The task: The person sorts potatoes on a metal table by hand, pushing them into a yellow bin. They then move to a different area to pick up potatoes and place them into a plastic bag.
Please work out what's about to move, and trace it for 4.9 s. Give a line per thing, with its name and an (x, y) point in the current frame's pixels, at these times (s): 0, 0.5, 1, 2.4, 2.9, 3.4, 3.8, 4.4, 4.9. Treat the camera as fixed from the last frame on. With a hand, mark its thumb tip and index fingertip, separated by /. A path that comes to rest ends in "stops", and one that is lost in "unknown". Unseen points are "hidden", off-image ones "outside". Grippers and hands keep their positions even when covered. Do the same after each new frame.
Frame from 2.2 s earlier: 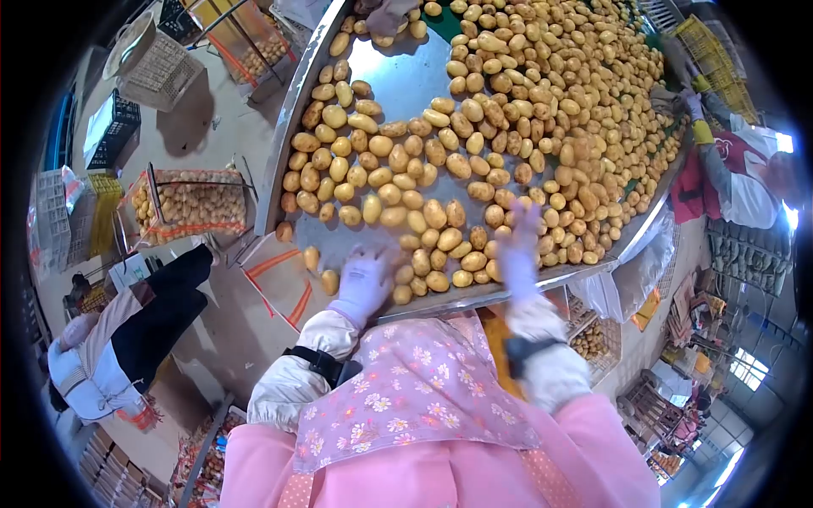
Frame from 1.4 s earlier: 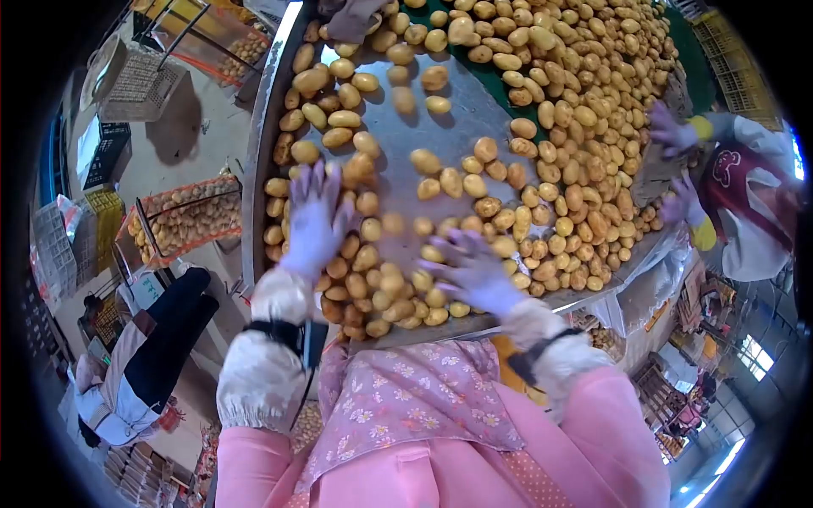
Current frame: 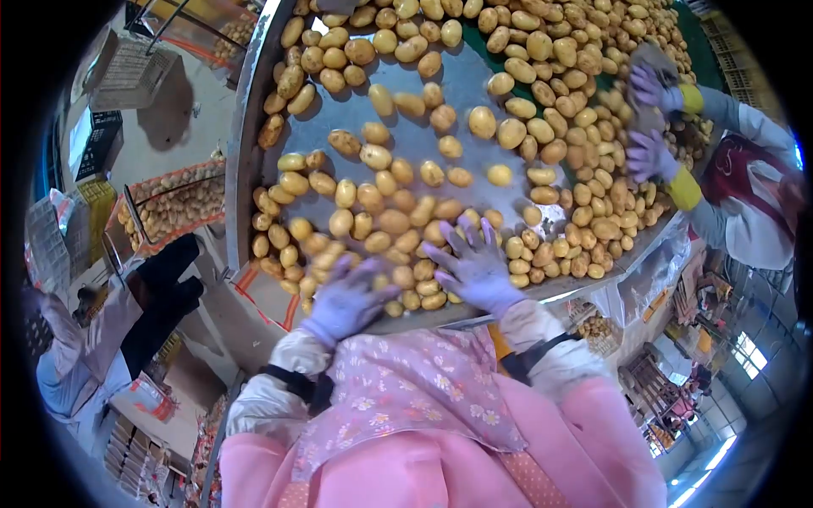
pile of yellow potatoes: (394, 241) (401, 199) (448, 251) (366, 250) (384, 248) (354, 128) (390, 224) (405, 228) (440, 279)
left hand: (378, 310)/(393, 288) (420, 285)/(435, 270) (451, 325)/(461, 306) (395, 266)/(400, 241) (380, 301)/(389, 276) (347, 90)/(335, 61) (370, 308)/(380, 280) (360, 200)/(372, 166) (426, 258)/(431, 228)
right hand: (454, 256)/(461, 217) (461, 177)/(457, 146) (491, 311)/(491, 294) (551, 324)/(562, 305) (452, 257)/(446, 227) (404, 132)/(398, 90) (443, 273)/(446, 238) (460, 217)/(461, 180) (503, 303)/(490, 276)

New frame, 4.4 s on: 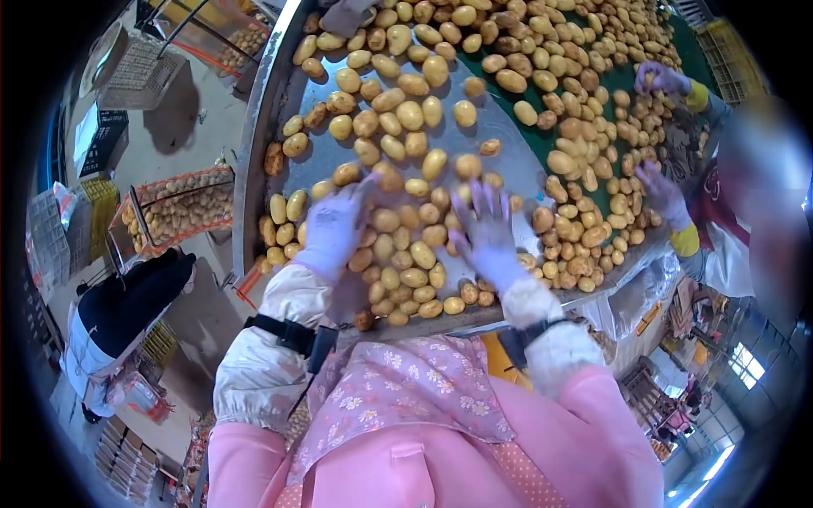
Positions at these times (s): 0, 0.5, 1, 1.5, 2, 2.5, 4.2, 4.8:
pile of yellow potatoes: (404, 241) (428, 277) (412, 270) (390, 184) (396, 202) (401, 253) (378, 253) (362, 239)
left hand: (362, 214)/(374, 182) (422, 270)/(428, 242) (366, 311)/(375, 286) (319, 242)/(319, 235) (361, 171)/(370, 148) (438, 321)/(450, 290) (455, 331)/(476, 307) (405, 317)/(424, 295)
right hand: (455, 232)/(457, 197) (494, 314)/(483, 288) (541, 288)/(566, 269) (473, 153)/(476, 119) (443, 199)/(453, 162) (478, 311)/(469, 299) (553, 339)/(554, 325) (543, 325)/(552, 314)

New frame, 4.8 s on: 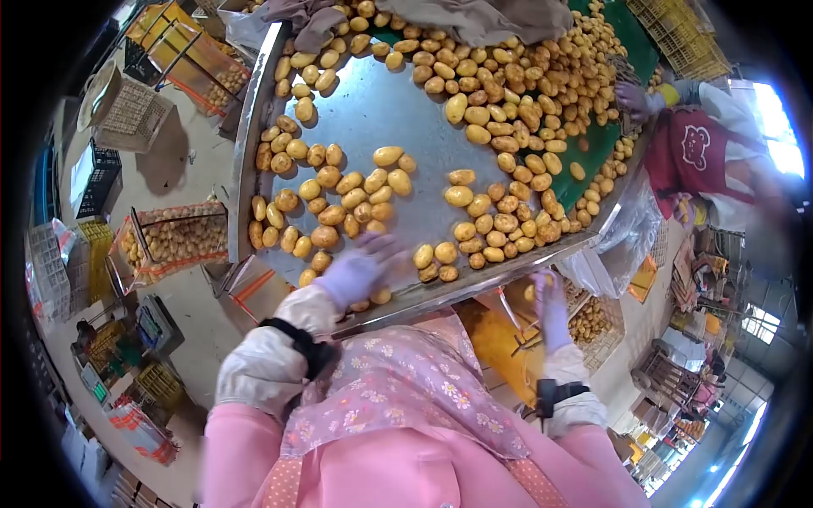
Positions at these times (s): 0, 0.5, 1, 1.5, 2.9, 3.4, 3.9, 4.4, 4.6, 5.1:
pile of yellow potatoes: (343, 210) (390, 213) (391, 160) (396, 205) (373, 228) (347, 176) (364, 216) (396, 230) (392, 212) (401, 197)
left hand: (392, 282)/(407, 256) (369, 265)/(379, 240) (388, 104)/(391, 75) (349, 246)/(348, 221) (363, 297)/(379, 273) (291, 175)/(284, 149) (312, 210)/(303, 188) (346, 262)/(347, 234) (386, 294)/(402, 272) (373, 266)/(376, 240)
right hand: (533, 280)/(541, 270) (440, 233)/(441, 201) (446, 182)/(442, 146) (430, 186)/(427, 168) (427, 235)/(442, 204) (378, 116)/(381, 86) (463, 253)/(460, 229) (455, 255)/(452, 239) (415, 270)/(411, 248) (405, 281)/(408, 253)

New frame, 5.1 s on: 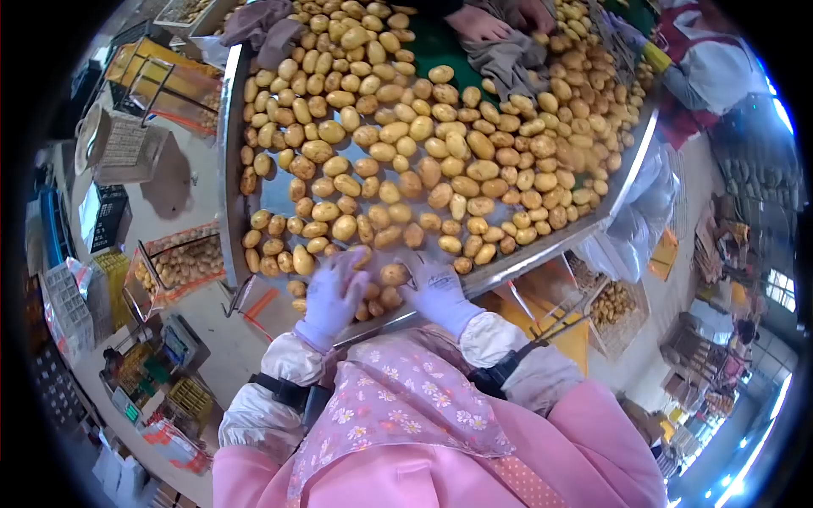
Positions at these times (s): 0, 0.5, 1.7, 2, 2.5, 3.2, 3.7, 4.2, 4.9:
pile of yellow potatoes: (375, 210) (375, 210) (370, 199) (359, 199) (347, 210) (366, 270) (378, 239) (347, 225) (339, 175)
left hand: (361, 279)/(361, 252) (398, 286)/(405, 261) (332, 295)/(336, 273) (355, 222)/(359, 198) (312, 233)/(324, 226) (339, 285)/(345, 262) (339, 304)/(351, 280) (373, 291)/(374, 262) (339, 152)/(325, 126)
right hand: (399, 288)/(399, 260) (402, 291)/(408, 260) (473, 195)/(488, 176) (405, 253)/(394, 224) (405, 221)/(405, 189) (423, 290)/(423, 266) (524, 296)/(524, 283) (424, 236)/(435, 204) (397, 192)/(387, 159)

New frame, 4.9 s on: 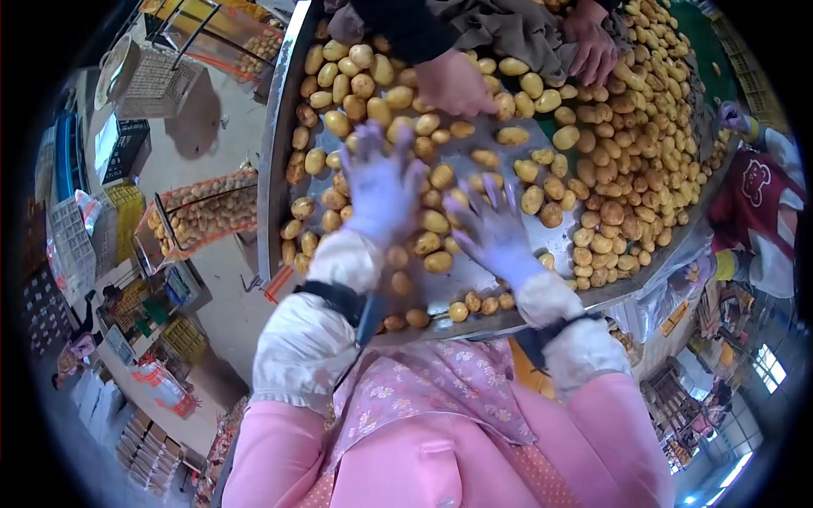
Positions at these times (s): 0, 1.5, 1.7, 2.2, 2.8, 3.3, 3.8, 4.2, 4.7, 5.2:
pile of yellow potatoes: (419, 210) (430, 260) (422, 255) (392, 257) (432, 280) (437, 279) (435, 292) (453, 274) (414, 137) (433, 234)
left hand: (414, 167)/(404, 132) (384, 260)/(384, 230) (400, 271)/(401, 239) (348, 248)/(350, 222) (485, 317)/(505, 294) (401, 239)/(406, 222) (480, 336)/(495, 308) (456, 284)/(462, 255) (358, 164)/(361, 133) (426, 247)/(437, 212)
right hand: (466, 225)/(465, 189) (509, 269)/(529, 240) (446, 269)/(453, 244) (399, 199)/(399, 187) (523, 313)/(523, 296) (474, 315)/(474, 301) (531, 322)/(525, 311) (568, 306)/(587, 283) (481, 70)/(487, 43) (452, 207)/(451, 187)

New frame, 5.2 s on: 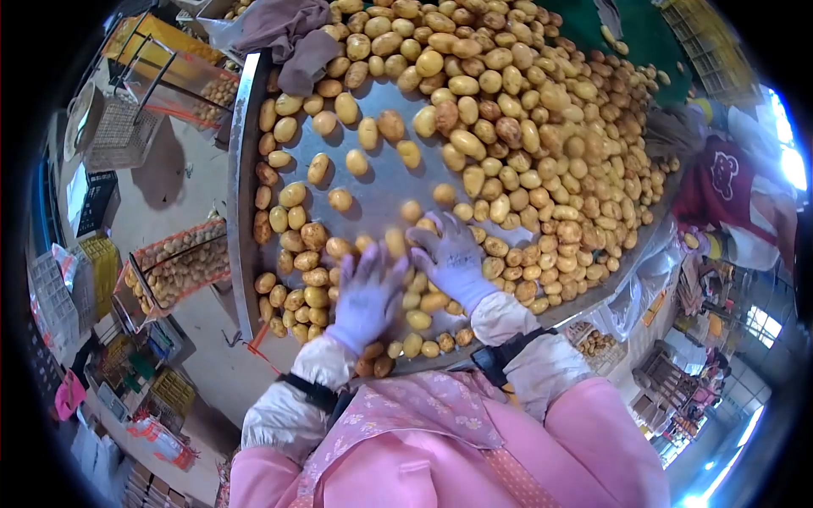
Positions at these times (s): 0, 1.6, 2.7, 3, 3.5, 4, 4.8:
pile of yellow potatoes: (400, 279) (414, 297) (413, 310) (407, 297) (415, 305) (397, 320) (379, 310)
small yellow potato: hidden hidden (447, 333) (559, 350) (552, 358) hidden hidden
left hand: (396, 292)/(402, 257) (396, 335)/(381, 327) (418, 323)/(430, 299) (372, 277)/(380, 256) (404, 364)/(423, 352) (355, 333)/(361, 314) (379, 375)/(389, 357)
right hand: (416, 250)/(412, 231) (557, 326)/(565, 313) (462, 323)/(449, 312) (549, 353)/(557, 344) (564, 350)/(554, 348) (439, 328)/(436, 313) (420, 343)/(413, 326)

